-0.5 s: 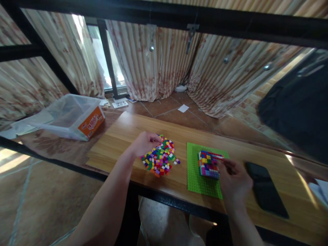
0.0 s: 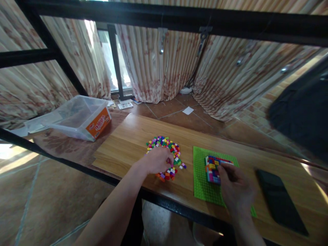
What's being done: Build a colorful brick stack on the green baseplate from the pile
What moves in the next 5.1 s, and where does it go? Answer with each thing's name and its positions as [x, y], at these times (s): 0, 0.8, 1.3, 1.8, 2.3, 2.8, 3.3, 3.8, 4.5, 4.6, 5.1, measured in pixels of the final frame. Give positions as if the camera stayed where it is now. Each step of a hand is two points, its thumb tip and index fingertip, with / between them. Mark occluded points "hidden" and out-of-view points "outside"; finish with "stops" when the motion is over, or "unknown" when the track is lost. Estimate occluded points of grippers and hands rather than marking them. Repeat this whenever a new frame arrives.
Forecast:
small magenta brick: [169, 161] hidden hidden [196, 165] [197, 166] [225, 166] [226, 170] stops
left hand: [169, 165]/[172, 168] [173, 165]/[171, 169] [182, 162]/[184, 165] [196, 165]/[195, 171] [197, 168]/[195, 171] [195, 161]/[193, 162] [194, 155]/[192, 155] [190, 154]/[189, 156] [191, 154]/[189, 157] stops
right hand: [220, 168]/[221, 165] [217, 167]/[216, 165] [202, 171]/[199, 164] [200, 170]/[196, 166] [202, 170]/[195, 164] [230, 168]/[227, 163] [232, 173]/[228, 170] [228, 172]/[224, 170] [229, 171]/[224, 169] stops

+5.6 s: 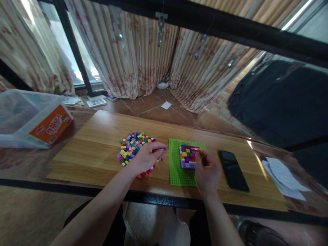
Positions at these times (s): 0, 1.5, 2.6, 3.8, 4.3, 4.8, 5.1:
small magenta brick: hidden hidden hidden [132, 150] [147, 151] [172, 156] [194, 156]
left hand: [164, 152]/[168, 150] [148, 156]/[151, 160] [156, 159]/[161, 158] [132, 155]/[136, 155] [147, 154]/[151, 156] [172, 161]/[176, 159] [175, 160]/[177, 159]
right hand: [197, 155]/[195, 152] [164, 164]/[161, 163] [161, 160]/[158, 159] [158, 164]/[156, 160] [161, 162]/[158, 158] [176, 160]/[172, 158] [196, 158]/[194, 156]

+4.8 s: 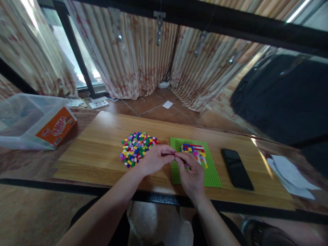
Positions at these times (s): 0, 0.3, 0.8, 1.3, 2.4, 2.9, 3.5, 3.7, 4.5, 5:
small magenta brick: [174, 154] [197, 155] [196, 153] [198, 153] [195, 154] stops
left hand: [175, 160]/[178, 157] [177, 158]/[180, 158] [173, 157]/[176, 157] [172, 157]/[175, 157] [170, 156]/[173, 156] [160, 145]/[162, 145] [151, 139]/[153, 137] stops
right hand: [178, 159]/[174, 156] [199, 157]/[196, 155] [200, 155]/[196, 154] [201, 154]/[199, 152] [203, 153]/[202, 152] [193, 157]/[192, 155] [159, 170]/[156, 167] [159, 169]/[156, 167] [163, 167]/[159, 166] [162, 158]/[162, 154]

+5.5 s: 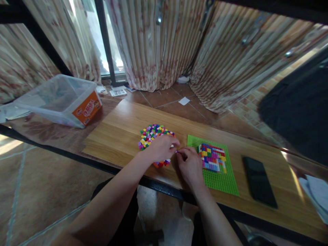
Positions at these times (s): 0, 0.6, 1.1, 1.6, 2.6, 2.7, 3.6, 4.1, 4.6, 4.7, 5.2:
small lilac brick: [176, 152] [179, 149] [181, 149] [185, 146] [218, 157] [218, 157] [218, 156] [219, 156] [218, 156] [220, 157] hidden
left hand: [174, 148]/[179, 149] [177, 148]/[178, 151] [180, 146]/[179, 150] [182, 147]/[187, 148] [188, 150]/[190, 151] [188, 149]/[190, 151] [186, 150]/[188, 151] [186, 150]/[188, 152] [185, 150]/[186, 152] [185, 150]/[185, 152] [173, 136]/[176, 137]
right hand: [179, 153]/[176, 153] [183, 152]/[179, 150] [183, 151]/[180, 152] [187, 148]/[182, 147] [224, 157]/[220, 159] [224, 157]/[220, 159] [223, 157]/[220, 159] [224, 157]/[219, 159] [224, 157]/[220, 158] [228, 157]/[223, 158] [226, 155]/[223, 155]

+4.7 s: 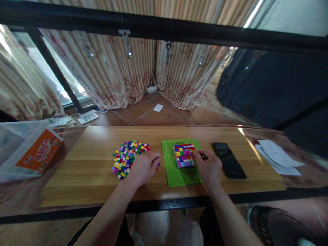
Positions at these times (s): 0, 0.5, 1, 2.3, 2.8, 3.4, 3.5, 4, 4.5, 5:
left hand: [159, 159]/[161, 161] [145, 150]/[148, 150] [132, 162]/[139, 161] [137, 159]/[142, 160] stops
right hand: [196, 152]/[195, 153] [192, 152]/[191, 152] [171, 160]/[170, 161] [173, 156]/[171, 155] [196, 155]/[195, 154] [194, 153]/[192, 153] [194, 154]/[192, 153] [192, 154]/[192, 153] [192, 154]/[192, 153] [194, 153]/[195, 151]

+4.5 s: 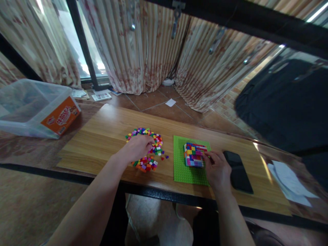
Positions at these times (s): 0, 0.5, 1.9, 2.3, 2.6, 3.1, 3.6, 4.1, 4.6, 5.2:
pile of colorful bricks: [146, 150] [146, 150] [146, 150] [146, 150] [145, 151] [142, 158] [142, 158] [141, 159] [143, 158] [144, 156]
left hand: [151, 146]/[154, 148] [151, 145]/[154, 147] [145, 135]/[147, 135] [139, 127]/[140, 123] [148, 131]/[150, 129] [152, 132]/[155, 136] [152, 128]/[155, 132] [152, 132]/[154, 129] [154, 132]/[157, 131] [153, 133]/[156, 132]
right hand: [205, 154]/[203, 154] [207, 154]/[207, 153] [215, 152]/[213, 150] [166, 161]/[167, 149] [163, 154]/[165, 142] [153, 138]/[153, 130] [160, 151]/[158, 145] [149, 152]/[147, 151] [158, 151]/[157, 149] [145, 161]/[140, 157]

